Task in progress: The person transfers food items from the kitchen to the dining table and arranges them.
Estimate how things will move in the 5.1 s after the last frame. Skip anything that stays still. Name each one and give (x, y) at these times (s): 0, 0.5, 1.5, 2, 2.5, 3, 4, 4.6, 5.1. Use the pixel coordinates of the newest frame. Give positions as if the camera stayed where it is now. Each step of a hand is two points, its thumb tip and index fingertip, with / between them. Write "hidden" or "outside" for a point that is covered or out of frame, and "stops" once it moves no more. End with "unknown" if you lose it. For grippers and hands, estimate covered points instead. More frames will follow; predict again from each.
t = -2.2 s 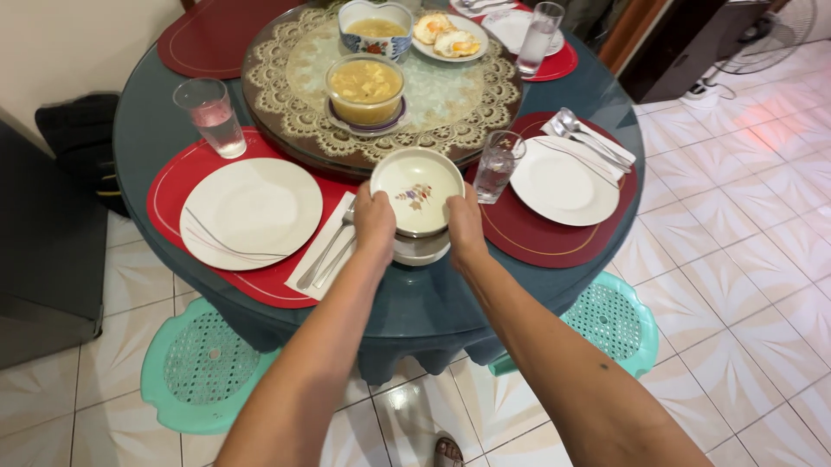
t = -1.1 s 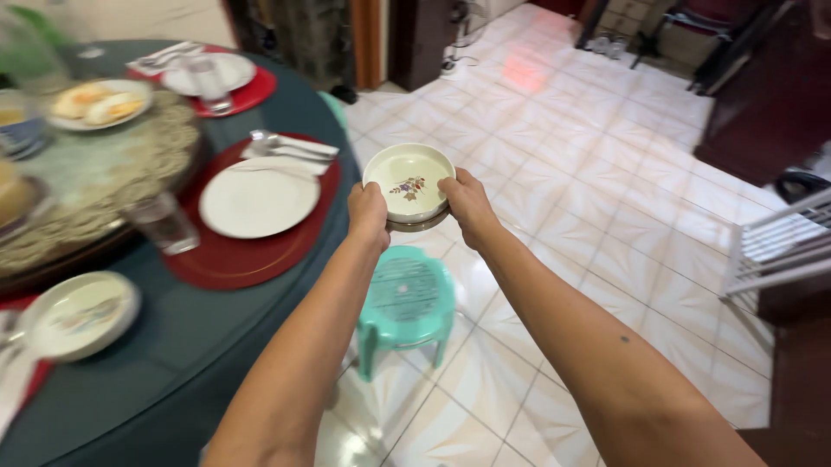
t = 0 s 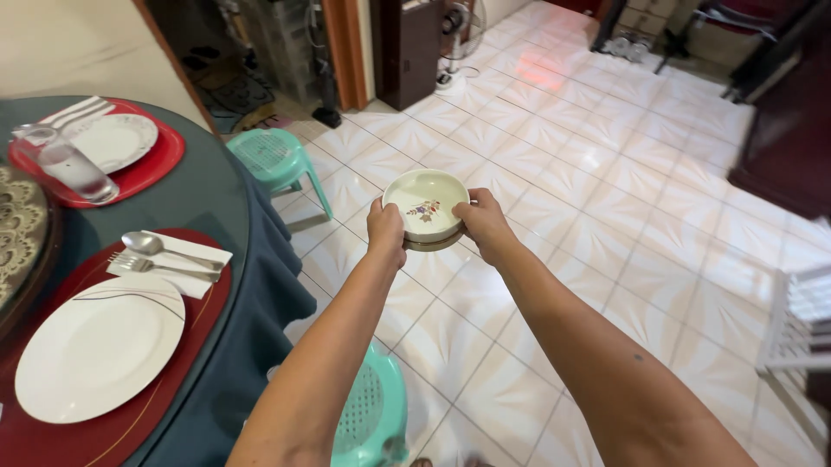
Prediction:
white floral bowl: (425, 205) (372, 141) (177, 185) (140, 213) (135, 217) (125, 216) (111, 203) (147, 176) (153, 130)
beige brown-rimmed bowl: (430, 244) (388, 171) (208, 193) (173, 216) (168, 219) (160, 217) (126, 204) stops
left hand: (393, 211)/(391, 193) (341, 156)/(336, 145) (159, 222)/(147, 226) (128, 255)/(113, 262) (127, 261)/(108, 268) (121, 260)/(99, 268) (102, 247)/(83, 256) (103, 207)/(116, 208) (132, 157)/(133, 161)
right hand: (455, 208)/(461, 195) (399, 142)/(398, 131) (203, 178)/(193, 172) (172, 209)/(158, 206) (167, 216)/(153, 210) (156, 213)/(140, 212) (138, 191)/(128, 199) (170, 164)/(160, 172) (175, 123)/(167, 131)

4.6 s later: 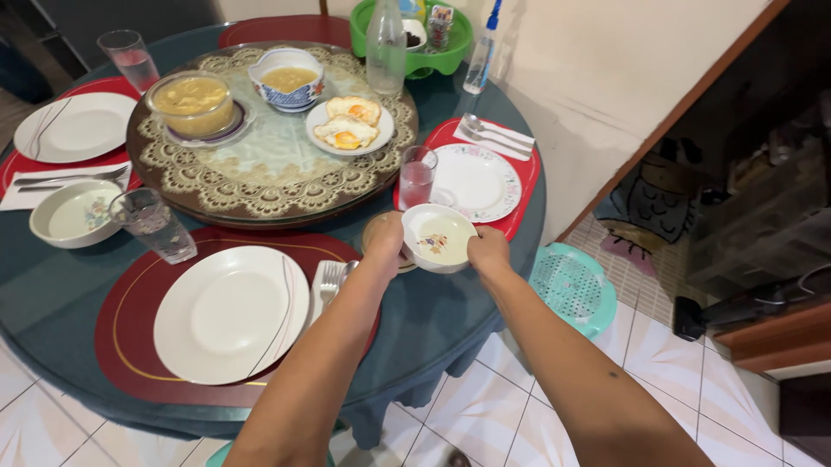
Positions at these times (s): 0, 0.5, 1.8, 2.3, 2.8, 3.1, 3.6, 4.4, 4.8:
white floral bowl: (438, 239) (497, 217) (456, 127) (428, 114) (424, 123) (420, 126) (426, 111) stops
left hand: (399, 215)/(411, 219) (461, 211)/(465, 208) (426, 146)/(423, 144) (407, 144)/(397, 143) (407, 153)/(398, 154) (411, 156)/(399, 158) (423, 138)/(402, 155) (299, 147)/(309, 147) (130, 337)/(158, 325)
right hand: (474, 241)/(464, 233) (529, 221)/(516, 217) (486, 130)/(478, 134) (464, 160)/(463, 139) (463, 173)/(461, 148) (458, 167)/(460, 141) (437, 135)/(433, 123) (303, 144)/(295, 138) (194, 295)/(197, 297)

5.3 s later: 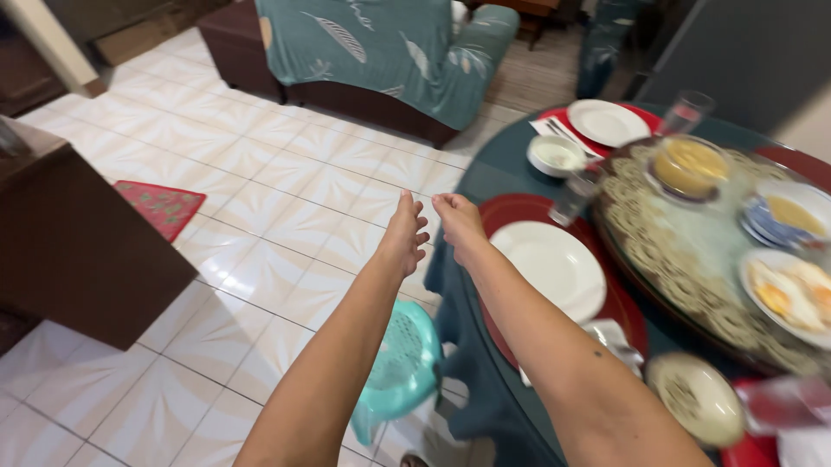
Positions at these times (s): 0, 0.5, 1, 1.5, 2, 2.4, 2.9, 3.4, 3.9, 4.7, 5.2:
left hand: (405, 192)/(418, 204) (306, 159)/(321, 174) (206, 133)/(227, 154) (151, 105)/(175, 130) (98, 42)/(121, 67) (44, 19)/(67, 48) outside/(2, 22) outside outside outside outside
right hand: (434, 195)/(434, 200) (342, 156)/(348, 162) (274, 134)/(284, 143) (226, 105)/(242, 115) (174, 43)/(186, 53) (117, 16)/(128, 28) outside/(59, 1) outside outside outside outside

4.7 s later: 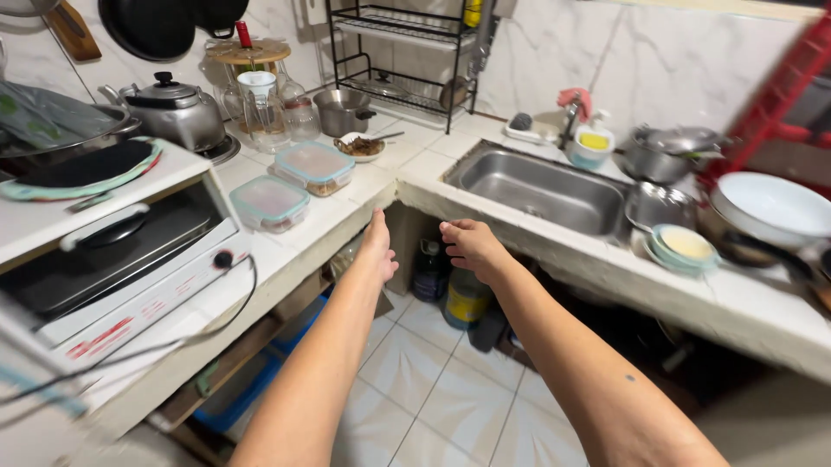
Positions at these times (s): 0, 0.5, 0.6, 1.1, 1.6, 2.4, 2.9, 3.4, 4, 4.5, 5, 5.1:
white dish of chicken with serving spoon: (360, 147) (360, 147) (360, 147) (360, 147) (351, 157) (357, 151) (336, 142) (279, 195) outside hidden hidden hidden
left hand: (377, 209)/(377, 222) (349, 169)/(350, 181) (335, 165)/(334, 177) (335, 167)/(340, 179) (345, 176)/(335, 193) (342, 166)/(344, 176) (311, 168)/(311, 165) (248, 222)/(238, 224) outside unknown
right hand: (443, 226)/(445, 228) (396, 179)/(397, 185) (383, 178)/(386, 185) (378, 174)/(385, 177) (378, 181)/(374, 182) (379, 169)/(378, 174) (350, 153)/(348, 158) (276, 192)/(276, 196) outside outside unknown

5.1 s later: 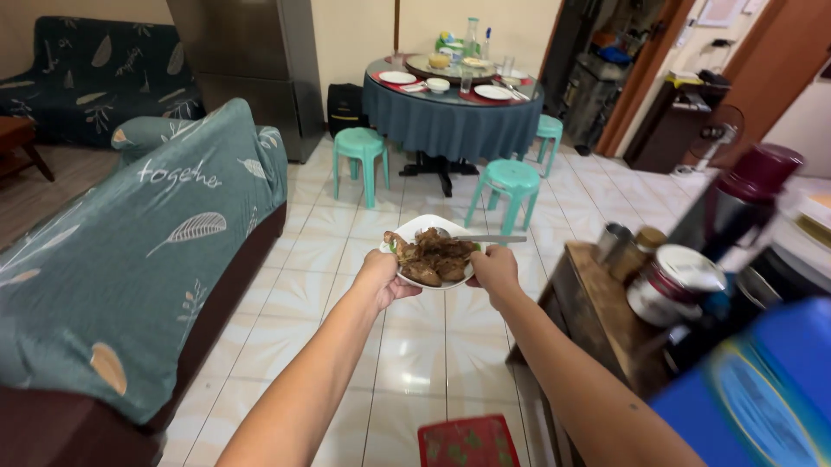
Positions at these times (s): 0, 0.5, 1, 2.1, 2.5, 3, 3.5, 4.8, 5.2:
white dish of chicken with serving spoon: (432, 253) (415, 170) (428, 128) (444, 74) (458, 62) (469, 73) (472, 92) (470, 83) (465, 72)
left hand: (402, 255)/(411, 248) (390, 170)/(399, 169) (408, 131)/(416, 129) (431, 74)/(436, 76) (447, 63)/(448, 64) (458, 72)/(459, 73) (463, 92)/(465, 96) (470, 84)/(459, 90) (487, 70)/(487, 76)
right hand: (474, 255)/(471, 260) (450, 177)/(445, 180) (457, 133)/(452, 136) (466, 82)/(463, 85) (477, 68)/(476, 69) (488, 83)/(485, 83) (489, 103)/(488, 102) (487, 95)/(487, 97) (494, 76)/(495, 77)

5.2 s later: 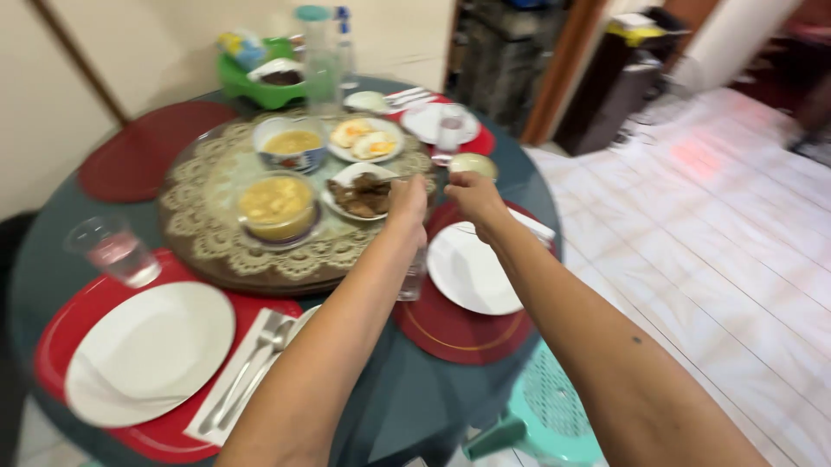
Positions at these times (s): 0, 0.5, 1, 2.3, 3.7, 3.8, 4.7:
left hand: (424, 180)/(418, 182) (589, 251)/(570, 254) outside unknown
right hand: (447, 189)/(443, 181) (620, 281)/(620, 275) outside unknown

